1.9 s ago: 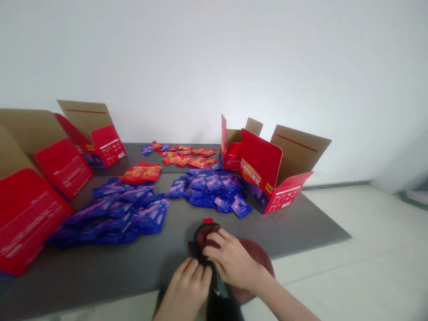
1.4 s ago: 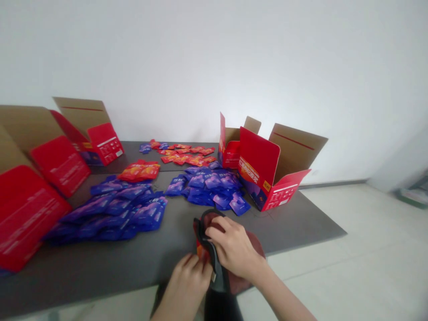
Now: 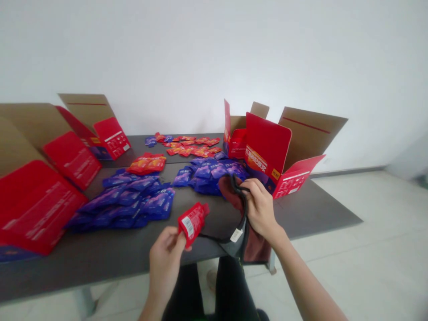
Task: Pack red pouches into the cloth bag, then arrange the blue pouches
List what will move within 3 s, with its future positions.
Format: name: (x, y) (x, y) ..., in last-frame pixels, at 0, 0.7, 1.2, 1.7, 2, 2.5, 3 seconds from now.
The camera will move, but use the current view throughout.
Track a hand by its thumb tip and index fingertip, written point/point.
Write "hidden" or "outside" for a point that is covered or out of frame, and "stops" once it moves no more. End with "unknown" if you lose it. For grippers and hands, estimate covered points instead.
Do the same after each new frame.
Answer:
maroon and gray cloth: (245, 225) (224, 250) (225, 250) (227, 231) (230, 250) (233, 221) (235, 228)
red spouted pouch: (193, 222) (192, 224) (195, 230) (198, 226) (198, 230) (198, 225) (197, 226)
left hand: (187, 235)/(188, 238) (186, 253)/(194, 248) (193, 253)/(201, 253) (196, 250)/(203, 252) (198, 251)/(203, 257) (188, 237)/(187, 237) (185, 249)/(196, 240)
right hand: (241, 193)/(233, 193) (190, 234)/(185, 232) (200, 224)/(194, 224) (205, 203)/(198, 202) (202, 229)/(195, 227) (230, 186)/(222, 185) (237, 199)/(228, 196)

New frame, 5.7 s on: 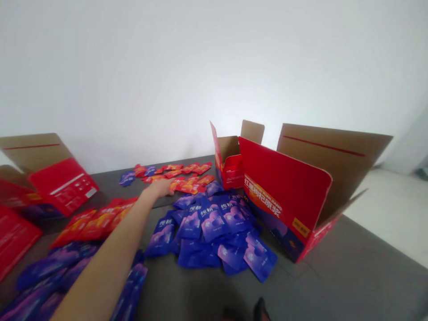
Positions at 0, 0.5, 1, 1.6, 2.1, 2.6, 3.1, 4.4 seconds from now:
red spouted pouch: (167, 186) (170, 185) (146, 184) outside outside outside outside outside
left hand: (178, 190)/(178, 184) (179, 189)/(177, 185) (125, 215)/(110, 208) outside outside outside outside outside

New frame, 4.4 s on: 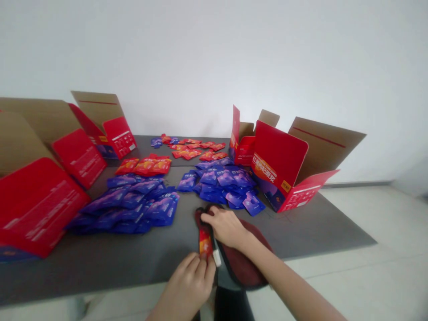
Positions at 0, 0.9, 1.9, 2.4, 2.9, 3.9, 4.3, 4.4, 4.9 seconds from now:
maroon and gray cloth: (237, 254) (235, 247) (237, 268) (236, 275) (235, 247) (254, 237) (228, 272) (227, 270) (229, 267)
left hand: (201, 269)/(212, 259) (202, 267)/(211, 266) (204, 271)/(214, 267) (205, 270)/(213, 269) (205, 269)/(214, 267) (186, 254)/(179, 244) (192, 268)/(197, 262) (194, 270)/(200, 263) (196, 269)/(208, 269)
right hand: (211, 223)/(203, 221) (211, 215)/(203, 214) (210, 239)/(202, 238) (211, 244)/(204, 243) (213, 215)/(204, 214) (258, 197)/(243, 192) (200, 248)/(191, 245) (198, 245)/(190, 242) (205, 234)/(196, 231)

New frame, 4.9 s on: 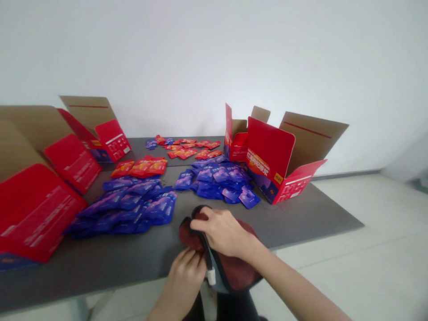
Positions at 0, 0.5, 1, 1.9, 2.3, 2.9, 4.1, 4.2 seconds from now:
maroon and gray cloth: (226, 257) (228, 235) (232, 238) (224, 265) (231, 243) (234, 237) (250, 237) (248, 232)
red spouted pouch: (201, 231) (204, 232) (205, 231) (205, 233) (203, 235) (210, 231) (145, 133) (143, 140)
left hand: (195, 261)/(207, 261) (199, 259)/(211, 258) (206, 254)/(214, 256) (190, 263)/(196, 263) (201, 260)/(207, 257) (207, 257)/(214, 257) (136, 140)/(129, 138) (137, 142)/(131, 142)
right hand: (202, 229)/(193, 227) (207, 205)/(199, 203) (208, 211)/(201, 210) (199, 246)/(191, 244) (212, 209)/(205, 207) (214, 207)/(206, 204) (252, 217)/(241, 211) (251, 218)/(240, 212)

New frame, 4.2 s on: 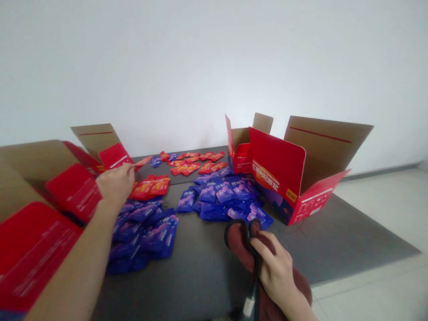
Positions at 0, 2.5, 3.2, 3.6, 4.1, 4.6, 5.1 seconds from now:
maroon and gray cloth: (261, 272) hidden (264, 290) (232, 305) (237, 296) (236, 300) (224, 300)
red spouted pouch: (140, 163) (123, 193) stops
red spouted pouch: hidden (187, 151) (206, 262) (200, 296) (199, 284) stops
left hand: (134, 167)/(129, 166) (183, 159)/(179, 156) (203, 300)/(206, 264) (190, 305)/(202, 297) (186, 315)/(209, 298) (188, 319)/(210, 303) outside/(206, 317)

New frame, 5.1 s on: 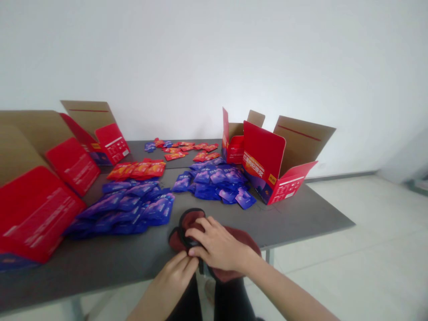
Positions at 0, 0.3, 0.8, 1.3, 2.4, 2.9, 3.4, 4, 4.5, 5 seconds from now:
maroon and gray cloth: (215, 248) (221, 245) (221, 257) (221, 241) (218, 238) (221, 254) (215, 235) (237, 224) (238, 233) (231, 247)
red spouted pouch: (192, 243) (191, 243) (198, 233) (197, 236) (192, 236) (194, 230) (192, 229) (191, 229) (205, 235) (205, 241)
left hand: (181, 267)/(199, 264) (183, 265)/(201, 257) (184, 267)/(198, 266) (192, 264)/(199, 265) (186, 258)/(199, 254) (186, 259)/(196, 262) (190, 246)/(193, 253) (179, 245)/(174, 246) (180, 253)/(194, 245) (204, 255)/(210, 256)
right hand: (190, 250)/(189, 236) (187, 226)/(188, 226) (195, 244)/(196, 245) (195, 211)/(197, 213) (187, 218)/(186, 218) (187, 230)/(187, 231) (192, 198)/(192, 199) (241, 187)/(235, 191) (234, 201)/(227, 203) (204, 221)/(204, 221)

